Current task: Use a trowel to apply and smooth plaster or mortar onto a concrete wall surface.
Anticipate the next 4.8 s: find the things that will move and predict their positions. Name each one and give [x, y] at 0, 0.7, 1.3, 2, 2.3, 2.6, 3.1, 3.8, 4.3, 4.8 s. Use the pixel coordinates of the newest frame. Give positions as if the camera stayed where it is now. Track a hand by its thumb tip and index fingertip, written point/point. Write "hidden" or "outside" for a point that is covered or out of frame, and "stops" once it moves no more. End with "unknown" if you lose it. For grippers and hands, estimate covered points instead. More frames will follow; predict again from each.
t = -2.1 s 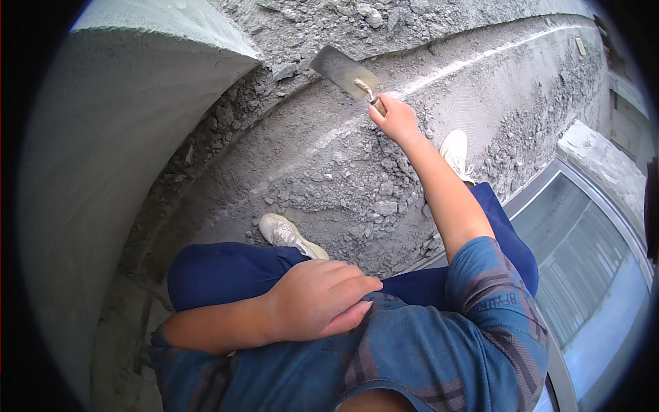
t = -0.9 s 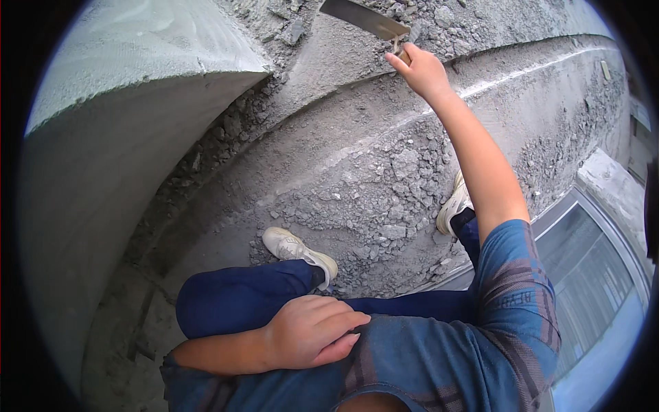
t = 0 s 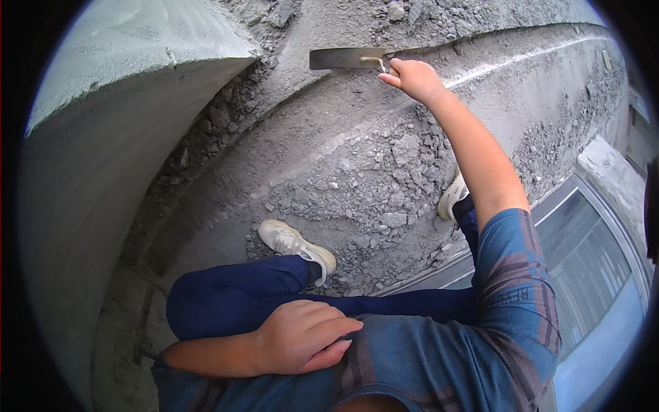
metal trowel with wooden handle: [355, 59] [337, 38] outside [374, 13] outside [425, 38] [521, 41] outside [452, 35] outside
left hand: [346, 343]/[358, 325] [355, 342]/[363, 323] [355, 349]/[364, 331] [355, 351]/[362, 334] [354, 345]/[364, 330] [357, 341]/[368, 326] [327, 322]/[327, 303] [327, 283]/[333, 269] [301, 301]/[306, 286] [320, 307]/[326, 293]
right hand: [380, 77]/[400, 75] [359, 75]/[374, 69] [421, 9]/[437, 10] [371, 44]/[387, 44] [394, 31]/[408, 36] [403, 71]/[414, 72] [495, 43]/[502, 51] outside [409, 43]/[425, 50] outside/[348, 1]

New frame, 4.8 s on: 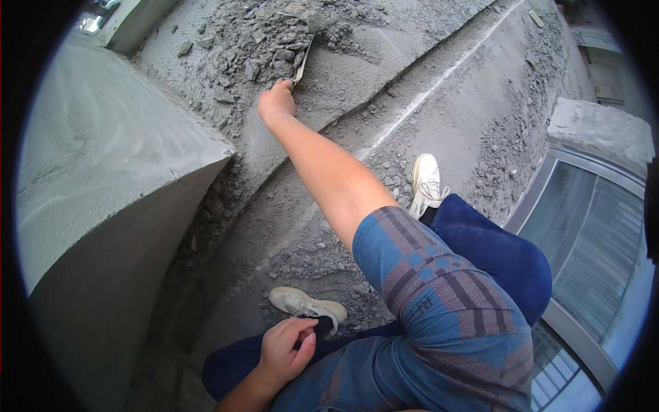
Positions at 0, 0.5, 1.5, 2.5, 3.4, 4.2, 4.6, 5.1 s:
metal trowel with wooden handle: [303, 64] [379, 75] [308, 85] [265, 120] [409, 95] [397, 110] [389, 103] [383, 109]
left hand: [312, 336]/[315, 324] [316, 322]/[318, 311] [307, 322]/[309, 310] [308, 314]/[311, 303] [308, 316]/[312, 305] [295, 316]/[293, 306] [372, 318]/[370, 312] [379, 311]/[376, 305]
right hand: [266, 92]/[284, 88] [350, 99]/[367, 98] [287, 118]/[305, 112] [233, 158]/[253, 149] [414, 120]/[416, 118] [423, 108]/[428, 100] [408, 97]/[418, 89] [399, 103]/[409, 92]

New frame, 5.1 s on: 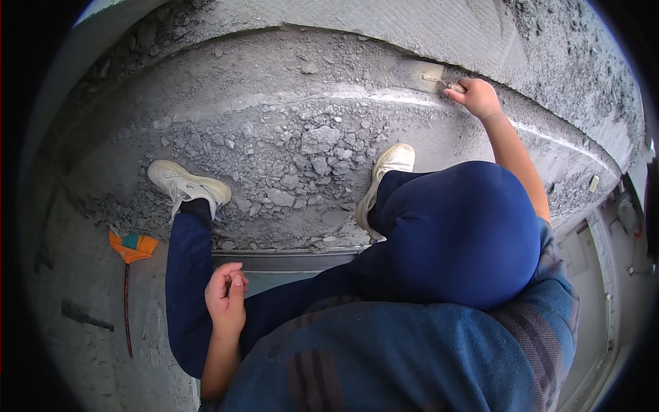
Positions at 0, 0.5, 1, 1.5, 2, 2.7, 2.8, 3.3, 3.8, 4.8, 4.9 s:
metal trowel with wooden handle: [424, 76] [392, 66] [328, 63] [433, 7] [292, 52] [296, 40] [297, 39] [297, 48] [281, 55] [286, 70] [283, 50]
left hand: [239, 277]/[240, 267] [244, 280]/[244, 269] [246, 274]/[246, 263] [246, 284]/[246, 271] [257, 328]/[254, 314] [265, 329]/[262, 315] [264, 328]/[261, 316] [260, 323]/[258, 310] [255, 322]/[255, 308] [259, 333]/[258, 318] [261, 340]/[259, 327]
right hand: [445, 91]/[463, 94] [411, 82]/[429, 82] [351, 78]/[373, 74] [449, 17]/[452, 47] [349, 75]/[366, 61] [331, 68]/[332, 52] [326, 66]/[331, 54] [338, 76]/[341, 65] [328, 70]/[328, 58] [344, 84]/[343, 80] [347, 75]/[350, 72]

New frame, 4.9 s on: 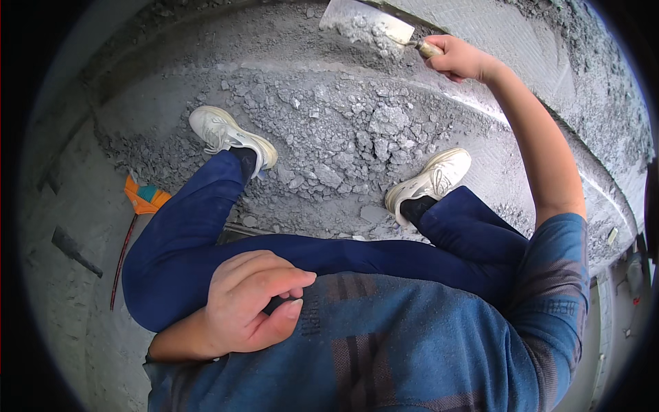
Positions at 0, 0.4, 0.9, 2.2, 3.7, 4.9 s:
metal trowel with wooden handle: [375, 27] [359, 21] [341, 16] [317, 11] [336, 56] [434, 33]
left hand: [302, 300]/[309, 278] [263, 338]/[270, 311] [247, 337]/[256, 322] [275, 333]/[287, 310] [301, 345]/[316, 323] [306, 351]/[317, 329]
right hand: [429, 64]/[432, 63] [555, 5]/[568, 15] [388, 45]/[386, 38] [366, 35]/[356, 23] [387, 70]/[377, 67] [469, 73]/[475, 68]

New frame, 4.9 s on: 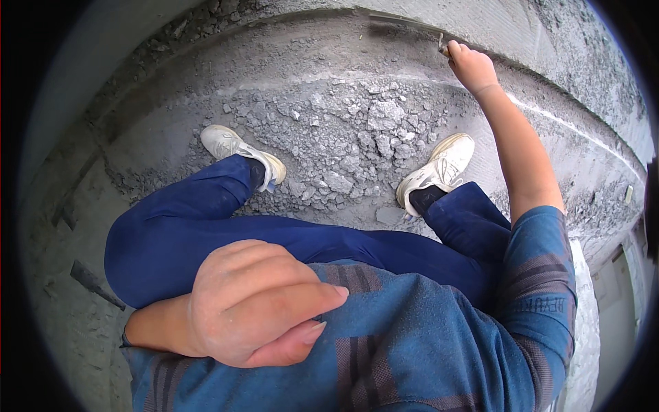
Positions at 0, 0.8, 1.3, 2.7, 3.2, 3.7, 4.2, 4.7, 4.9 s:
metal trowel with wooden handle: [410, 28] [397, 50] [387, 49] outside [334, 29] [319, 63] [322, 65] [421, 11] [410, 169]
left hand: [323, 327]/[331, 296] [350, 304]/[352, 269] [347, 280]/[356, 244] [325, 275]/[331, 255] [327, 277]/[328, 253] [320, 275]/[324, 252] [297, 277]/[302, 254] [311, 260]/[317, 247] [263, 295]/[262, 286]
right hand: [451, 58]/[455, 52] [443, 73]/[438, 66] [434, 72]/[429, 65] outside [353, 47]/[357, 38] [364, 83]/[362, 74] [362, 82]/[363, 81] [419, 56]/[416, 67] [370, 220]/[366, 225]

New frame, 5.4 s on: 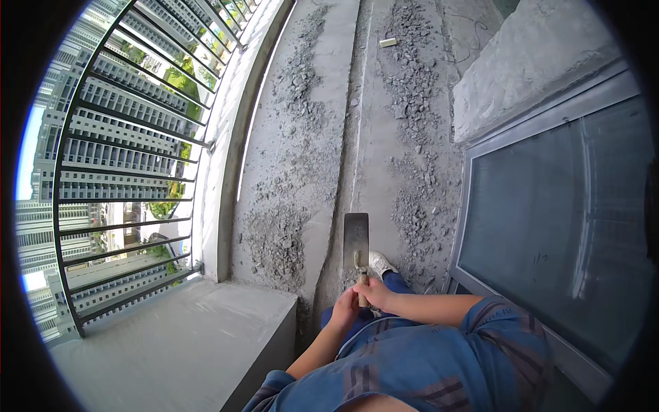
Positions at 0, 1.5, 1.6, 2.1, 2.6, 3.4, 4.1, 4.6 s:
metal trowel with wooden handle: [357, 250] [338, 98] [329, 106] [345, 105] [325, 135] [345, 137] [344, 149] [342, 172]
left hand: [346, 289]/[360, 285] [309, 221]/[309, 226] [314, 217]/[314, 223] [313, 218]/[313, 224] [310, 225]/[313, 229] [309, 235]/[312, 239] [325, 237]/[327, 239] [313, 277]/[316, 279]
right hand: [354, 287]/[352, 289] [338, 113]/[342, 108] [334, 123]/[337, 117] [347, 121]/[351, 116] [331, 151]/[334, 144] [343, 156]/[348, 151] [344, 162]/[354, 161] [337, 184]/[343, 181]

